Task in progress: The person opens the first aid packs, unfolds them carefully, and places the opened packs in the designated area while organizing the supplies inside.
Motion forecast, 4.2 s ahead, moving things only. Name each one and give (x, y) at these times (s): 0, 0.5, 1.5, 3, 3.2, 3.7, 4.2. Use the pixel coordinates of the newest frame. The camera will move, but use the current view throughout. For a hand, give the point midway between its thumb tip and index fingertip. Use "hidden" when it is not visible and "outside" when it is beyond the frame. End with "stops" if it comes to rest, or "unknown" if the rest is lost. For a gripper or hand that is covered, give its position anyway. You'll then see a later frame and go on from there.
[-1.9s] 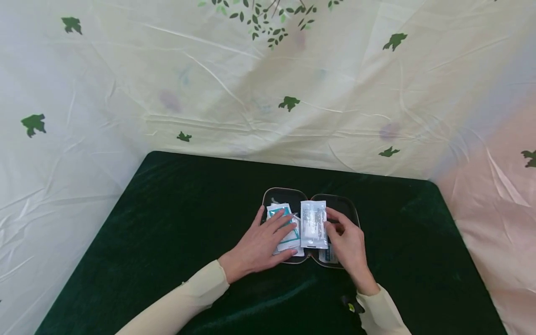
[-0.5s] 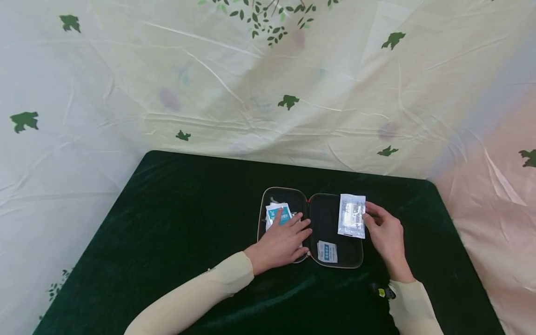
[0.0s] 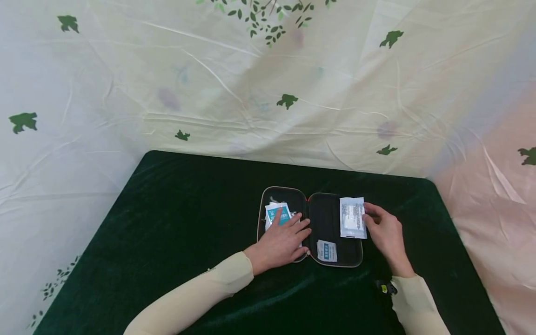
silver-white foil packet: (353, 218) (350, 219) (343, 218) (331, 220) (329, 220) (326, 219) (324, 219)
right hand: (366, 209) (362, 210) (354, 210) (341, 212) stops

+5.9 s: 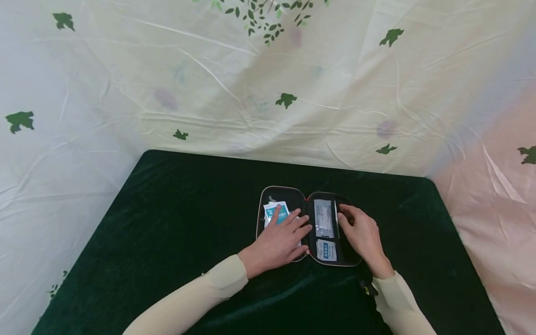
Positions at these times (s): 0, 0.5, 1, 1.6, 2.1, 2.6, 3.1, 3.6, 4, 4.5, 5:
teal and white packet: (280, 214) (280, 214) (280, 214) (280, 214) (278, 226) (281, 226) (284, 227) (299, 226) (312, 225) (329, 221) (346, 218)
left hand: (311, 237) (290, 222) (275, 229) unknown
right hand: (341, 210) (330, 207) (307, 215) (294, 220) (289, 221) (288, 219) (293, 213) (310, 210) (324, 211) (342, 209) (357, 207)

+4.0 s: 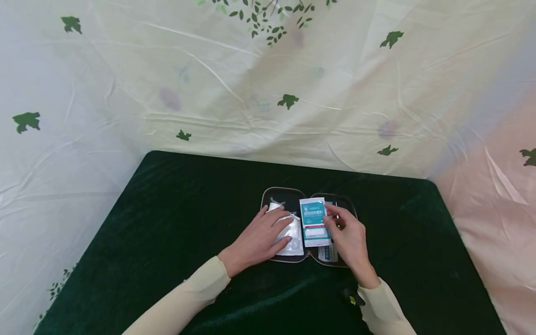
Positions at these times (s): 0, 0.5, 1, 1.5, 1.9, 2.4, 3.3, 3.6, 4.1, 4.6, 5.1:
teal and white packet: (315, 221) (332, 218) (348, 216) (354, 215) (352, 217) (349, 217) (340, 219) (338, 219) (329, 220) (326, 219) (324, 219)
left hand: (293, 231) (309, 240) (312, 242) (312, 243) unknown
right hand: (326, 211) (344, 210) (359, 208) (366, 205) (364, 206) (361, 207) (350, 208) (348, 209) (341, 211) stops

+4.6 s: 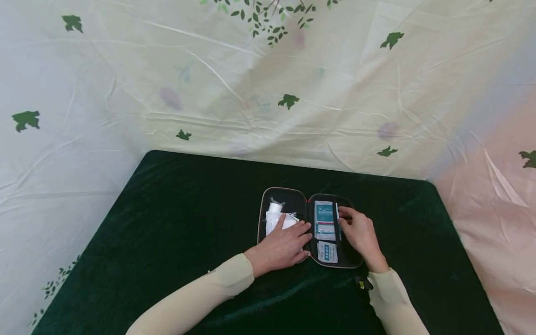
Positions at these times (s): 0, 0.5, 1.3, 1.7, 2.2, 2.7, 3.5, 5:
teal and white packet: (327, 221) (324, 220) (319, 210) stops
white gauze pad packet: (281, 221) (281, 221) (281, 221) (281, 221) (281, 221) (281, 221) (288, 227) (335, 222)
right hand: (340, 212) (340, 212) (338, 210) (325, 212) (302, 219) (294, 221) (304, 214) (349, 208)

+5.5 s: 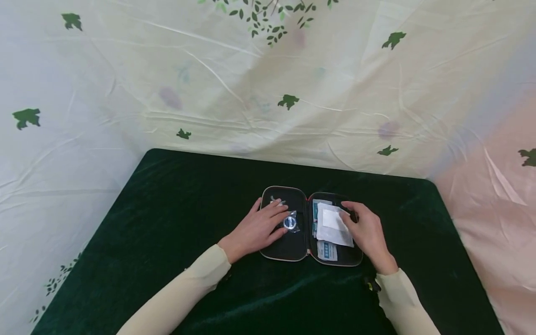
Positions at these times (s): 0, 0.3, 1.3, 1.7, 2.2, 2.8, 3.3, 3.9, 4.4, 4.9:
tape roll in clear wrapper: (290, 222) (290, 222) (291, 230) (290, 228) (292, 229) (290, 238) (295, 243) (296, 244) (290, 248) (290, 248)
wrapped white bandage roll: (276, 206) (276, 206) (276, 206) (276, 206) (276, 206) (276, 206) (276, 206) (276, 206) (276, 206) (274, 220)
left hand: (290, 223) (296, 226) (292, 224) (291, 221) (293, 223) (291, 239) (295, 241) (296, 244) (282, 223) (278, 210)
right hand: (342, 210) (321, 221) (299, 240) (298, 239) (301, 234) (300, 235) (301, 235) (300, 235) (298, 233) (284, 234)

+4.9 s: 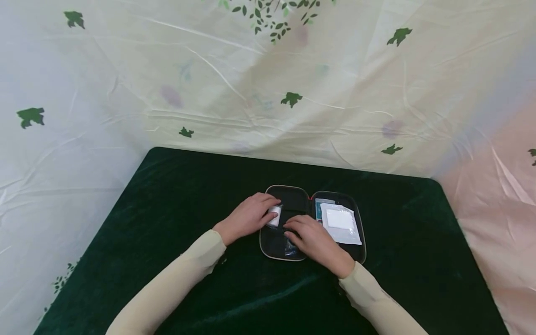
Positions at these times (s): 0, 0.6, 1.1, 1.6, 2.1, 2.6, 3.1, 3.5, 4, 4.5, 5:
wrapped white bandage roll: (275, 216) (274, 218) (275, 218) (278, 222) (275, 224) (276, 226) (276, 228) (276, 231) (276, 235) (275, 240) (275, 243)
left hand: (280, 208) (278, 211) (278, 212) (279, 215) (276, 220) (278, 228) (279, 226) (280, 231) (278, 240) (278, 243) (277, 245)

